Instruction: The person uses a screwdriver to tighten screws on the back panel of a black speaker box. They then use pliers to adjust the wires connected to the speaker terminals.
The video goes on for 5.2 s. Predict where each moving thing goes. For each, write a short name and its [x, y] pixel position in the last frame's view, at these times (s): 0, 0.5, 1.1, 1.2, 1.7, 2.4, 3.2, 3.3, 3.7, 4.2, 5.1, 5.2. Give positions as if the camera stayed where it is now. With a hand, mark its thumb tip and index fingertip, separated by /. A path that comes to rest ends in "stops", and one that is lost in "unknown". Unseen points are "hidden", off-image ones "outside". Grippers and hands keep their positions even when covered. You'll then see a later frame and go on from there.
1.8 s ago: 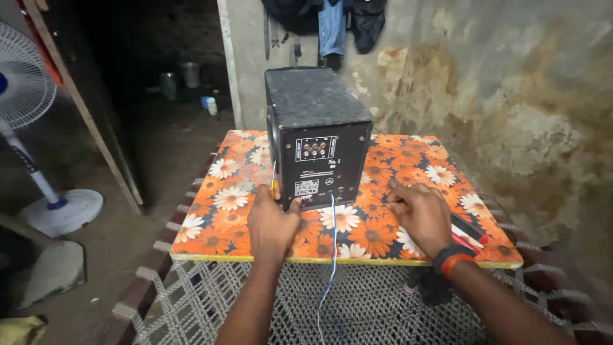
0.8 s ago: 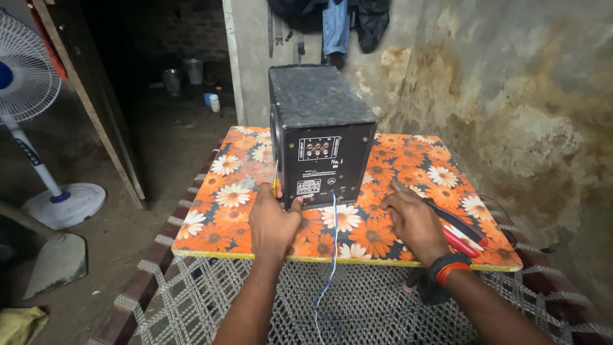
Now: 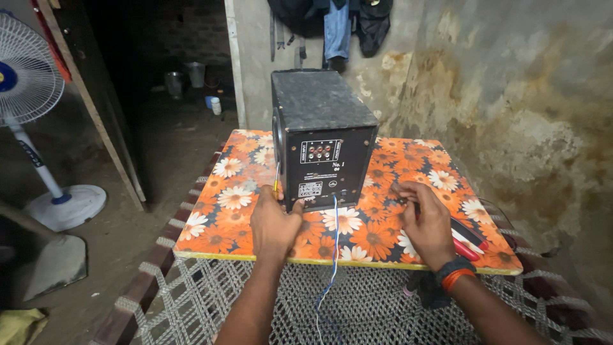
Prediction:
yellow-handled screwdriver: [277, 185] [267, 182] [311, 202] [341, 215] [357, 220] [358, 224] [356, 226] stops
left hand: [300, 202]/[278, 199] [285, 193]/[274, 191] [315, 200]/[321, 199] [342, 210]/[341, 206] [358, 212]/[356, 216] [332, 211]/[328, 203] [335, 214]/[323, 197] [335, 213]/[324, 197] [335, 214]/[324, 196] [337, 214]/[323, 199] [340, 215]/[338, 211] [339, 214]/[339, 210]
right hand: [409, 202]/[404, 184] [381, 231]/[383, 215] [340, 254]/[345, 227] [343, 250]/[350, 222] [364, 247]/[369, 229] [369, 245]/[376, 237] [367, 246]/[373, 238] [367, 246]/[374, 238] [365, 245]/[372, 240] [365, 244]/[375, 242] [355, 248]/[370, 245] [354, 250]/[370, 243]

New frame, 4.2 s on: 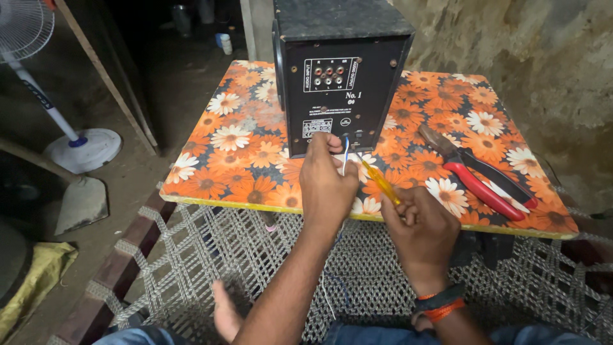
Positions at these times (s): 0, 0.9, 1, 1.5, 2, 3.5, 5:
left hand: [351, 162]/[335, 143] [355, 163]/[353, 158] [354, 161]/[354, 157] [370, 167]/[353, 173] [369, 166]/[353, 172] [354, 191]/[372, 175] [373, 201]/[388, 185]
right hand: [385, 197]/[398, 196] [372, 203]/[391, 199] [370, 205]/[391, 197] [364, 209]/[390, 199] [363, 209]/[390, 201] [369, 207]/[393, 205] [376, 213]/[394, 203]

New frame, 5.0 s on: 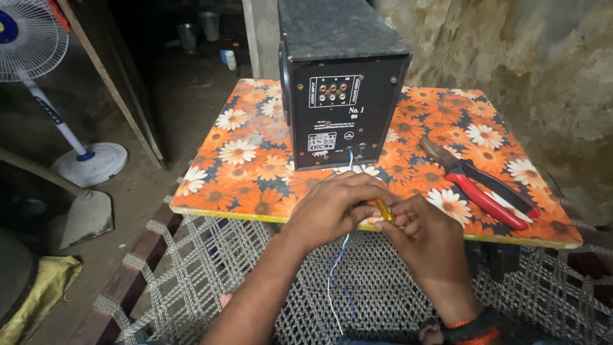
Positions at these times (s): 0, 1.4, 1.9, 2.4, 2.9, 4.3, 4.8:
right hand: [379, 225]/[397, 216] [376, 220]/[396, 213] [386, 209]/[392, 209] [380, 216]/[402, 223] [372, 223]/[396, 209] [379, 210]/[394, 215] [380, 213]/[393, 213]

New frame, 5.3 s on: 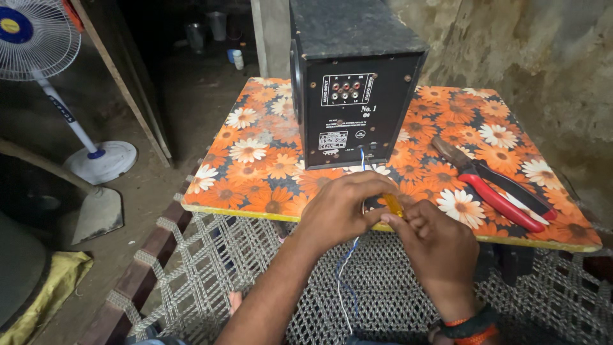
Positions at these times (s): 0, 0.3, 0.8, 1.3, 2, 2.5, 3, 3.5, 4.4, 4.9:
right hand: [387, 220]/[407, 219] [389, 219]/[408, 224] [390, 216]/[408, 221] [396, 207]/[403, 209] [392, 215]/[412, 221] [383, 221]/[408, 207] [393, 218]/[412, 220] [386, 219]/[411, 211] [386, 220]/[404, 212] [390, 213]/[402, 215]

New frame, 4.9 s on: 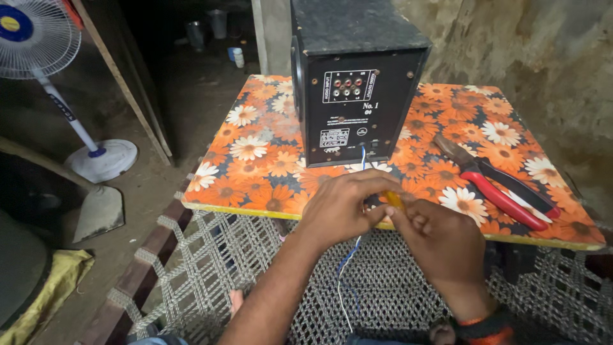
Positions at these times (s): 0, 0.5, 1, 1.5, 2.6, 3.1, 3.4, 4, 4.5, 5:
yellow-handled screwdriver: [390, 196] [372, 181] [355, 168] [346, 163] stops
left hand: [384, 213]/[398, 189] [371, 195]/[382, 174] [375, 172]/[367, 164] [353, 152]/[339, 153] [352, 149]/[336, 158] [354, 150]/[338, 159] [355, 152]/[338, 161] [356, 152]/[341, 160] stops
right hand: [391, 211]/[404, 214] [498, 186]/[509, 176] [442, 187]/[441, 170] [426, 171]/[425, 166] [396, 146]/[408, 144] [391, 148]/[403, 140] [398, 142]/[407, 127] [395, 147]/[396, 132] [393, 148]/[395, 137] [391, 152]/[394, 138]

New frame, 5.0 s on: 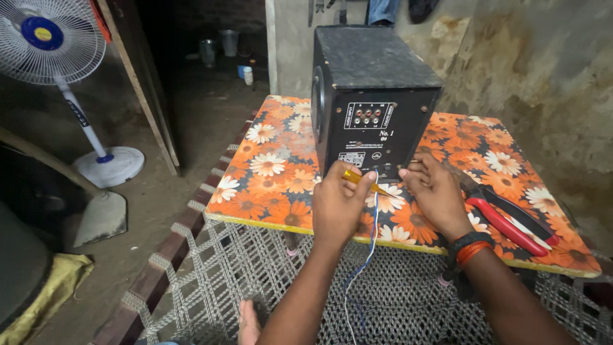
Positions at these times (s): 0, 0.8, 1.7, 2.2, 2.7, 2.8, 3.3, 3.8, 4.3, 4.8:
yellow-handled screwdriver: [364, 183] [387, 182] [418, 201] stops
left hand: [374, 175]/[359, 178] [380, 190]/[389, 174] [399, 196]/[390, 202] [418, 187]/[403, 204] [419, 186]/[400, 206] [419, 187]/[399, 207] [419, 186]/[402, 202] stops
right hand: [402, 174]/[405, 161] [386, 235]/[397, 206] [427, 223]/[439, 217] [419, 227]/[436, 224] [418, 228]/[435, 225] [419, 228]/[435, 225] [419, 227]/[435, 225] [420, 228]/[435, 225] [417, 226]/[432, 217] [419, 225]/[432, 218]

